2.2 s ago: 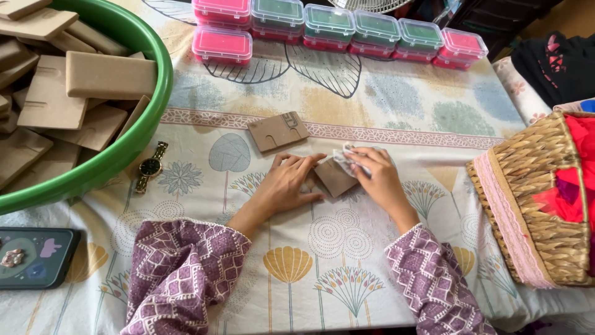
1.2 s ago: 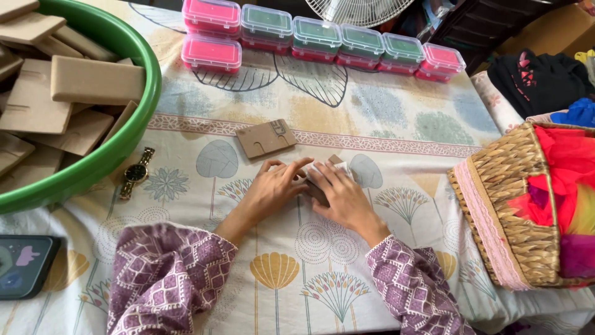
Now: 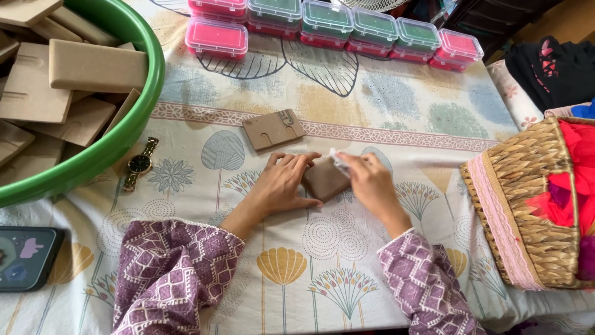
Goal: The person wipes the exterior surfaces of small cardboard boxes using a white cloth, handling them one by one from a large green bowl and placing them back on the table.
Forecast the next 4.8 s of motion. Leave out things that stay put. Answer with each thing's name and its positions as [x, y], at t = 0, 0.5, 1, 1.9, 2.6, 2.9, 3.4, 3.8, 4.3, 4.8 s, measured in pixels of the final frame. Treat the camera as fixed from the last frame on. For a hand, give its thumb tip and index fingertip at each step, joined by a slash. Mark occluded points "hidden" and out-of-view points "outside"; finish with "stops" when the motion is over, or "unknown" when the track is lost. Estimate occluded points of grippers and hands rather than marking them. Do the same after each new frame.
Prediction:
small plain brown cardboard box: [327, 178] [327, 174] [329, 172] [328, 164] [327, 177] [330, 175] [331, 174] [331, 176] [333, 171] [351, 151]
white wiping cloth: [339, 162] [331, 167] [327, 182] [375, 168] [333, 165] [345, 157] [352, 157] [358, 170] [359, 169] [352, 170]
left hand: [323, 210]/[318, 154] [316, 202]/[314, 154] [320, 199]/[314, 151] [320, 194]/[304, 148] [323, 204]/[312, 153] [325, 204]/[312, 152] [324, 200]/[312, 152] [323, 202]/[312, 154] [322, 199]/[312, 154] [317, 190]/[313, 158]
right hand: [348, 172]/[336, 157] [338, 184]/[330, 179] [332, 191]/[326, 189] [373, 185]/[368, 164] [336, 180]/[326, 172] [347, 171]/[334, 155] [352, 170]/[341, 160] [352, 177]/[347, 169] stops

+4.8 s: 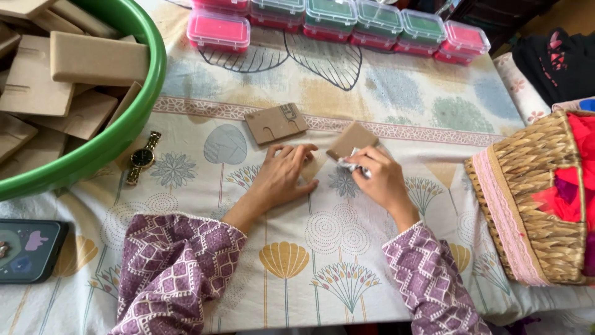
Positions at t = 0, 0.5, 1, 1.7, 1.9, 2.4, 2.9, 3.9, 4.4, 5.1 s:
small plain brown cardboard box: [352, 143] [352, 145] [337, 158] [336, 152] [333, 156] [328, 165] [329, 164] [324, 166] [329, 166] [335, 165]
white wiping cloth: [353, 163] [365, 148] [357, 175] [373, 156] [345, 161] [341, 170] [346, 157] [333, 148] [330, 158] [315, 174]
left hand: [318, 182]/[314, 150] [318, 178]/[316, 150] [324, 187]/[314, 145] [320, 181]/[313, 159] [319, 178]/[314, 160] [321, 182]/[318, 152] [320, 182]/[319, 151] [324, 177]/[314, 140] [324, 190]/[310, 142] [323, 197]/[306, 151]
right hand: [354, 166]/[349, 160] [344, 159]/[364, 130] [352, 172]/[344, 147] [371, 145]/[382, 142] [340, 171]/[340, 151] [341, 173]/[338, 167] [338, 177]/[341, 148] [323, 186]/[327, 148] [334, 172]/[326, 163] [327, 185]/[315, 181]

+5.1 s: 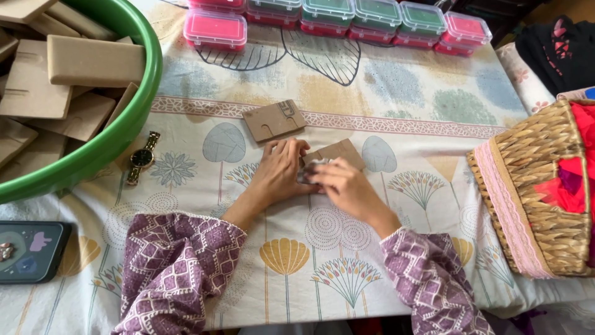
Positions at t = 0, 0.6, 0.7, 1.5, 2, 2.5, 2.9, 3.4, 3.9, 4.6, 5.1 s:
white wiping cloth: [313, 170] [318, 169] [331, 166] [334, 161] [331, 159] [316, 171] [314, 164] [328, 154] [326, 149] [324, 158] [311, 174]
left hand: [322, 193]/[304, 147] [321, 194]/[302, 146] [322, 195]/[302, 147] [324, 182]/[315, 145] [312, 162]/[311, 157] [306, 169]/[309, 129] [302, 165]/[296, 117] [324, 196]/[312, 136] stops
right hand: [326, 181]/[314, 177] [325, 178]/[317, 172] [337, 164]/[335, 152] [354, 165]/[348, 168] [351, 147]/[345, 146] [323, 173]/[318, 161] [316, 185]/[314, 157] [324, 175]/[314, 154] [335, 165]/[328, 150] [341, 167]/[331, 161] [328, 180]/[323, 176]

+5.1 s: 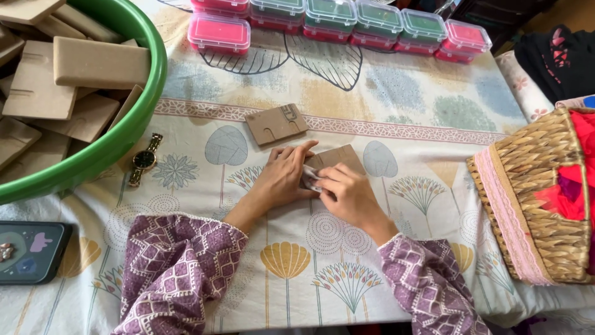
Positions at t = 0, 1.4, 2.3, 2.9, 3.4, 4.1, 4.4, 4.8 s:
white wiping cloth: [312, 178] [315, 170] [317, 183] [353, 159] [344, 149] [322, 166] [325, 157] [323, 177]
right hand: [329, 184]/[324, 179] [331, 177]/[322, 172] [332, 185]/[330, 186] [346, 170]/[347, 167] [351, 160]/[338, 149] [329, 173]/[318, 158] [332, 170]/[320, 157] [331, 180]/[319, 170]

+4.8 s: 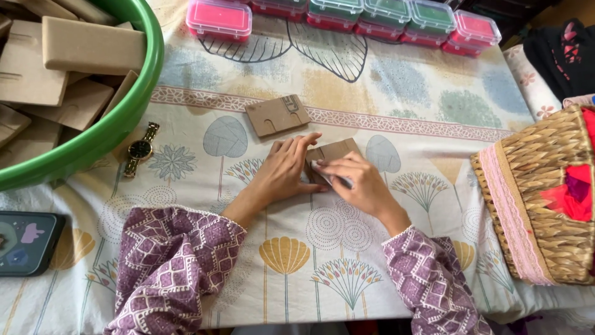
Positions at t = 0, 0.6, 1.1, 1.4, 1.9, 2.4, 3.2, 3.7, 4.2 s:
white wiping cloth: [326, 171] [327, 164] [322, 147] [317, 157] [310, 173] [316, 164] [318, 159] [340, 157] [367, 151]
left hand: [326, 193]/[317, 132] [324, 192]/[316, 131] [324, 191]/[316, 131] [324, 193]/[315, 132] [321, 192]/[315, 132] [325, 189]/[318, 132] [326, 189]/[318, 131] [326, 173]/[317, 138] [315, 149]/[316, 140]
right hand: [334, 174]/[323, 164] [335, 171]/[328, 168] [335, 165]/[322, 157] [330, 169]/[317, 157] [322, 174]/[313, 170] [327, 170]/[321, 168] [335, 166]/[327, 162] [338, 174]/[337, 155] [353, 163]/[357, 143]

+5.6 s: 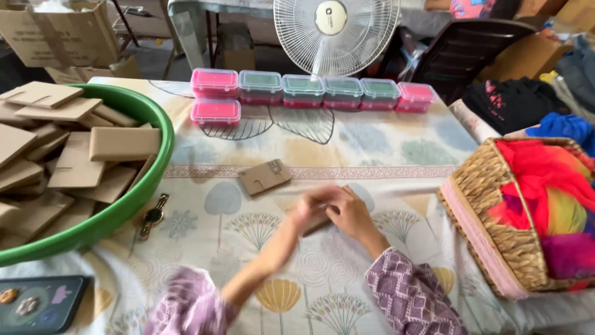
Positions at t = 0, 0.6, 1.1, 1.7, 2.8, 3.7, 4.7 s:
white wiping cloth: hidden [323, 201] [326, 207] [317, 211] [325, 202] [301, 222] [313, 229]
left hand: [316, 238]/[325, 210] [358, 171]/[395, 180] [338, 265]/[333, 245] [317, 246]/[301, 199] [314, 246]/[300, 198] stops
right hand: [328, 209]/[322, 204] [333, 211]/[323, 205] [336, 213]/[326, 206] [323, 221]/[318, 219] [332, 211]/[323, 203] [314, 228]/[309, 220] [320, 232]/[315, 227]

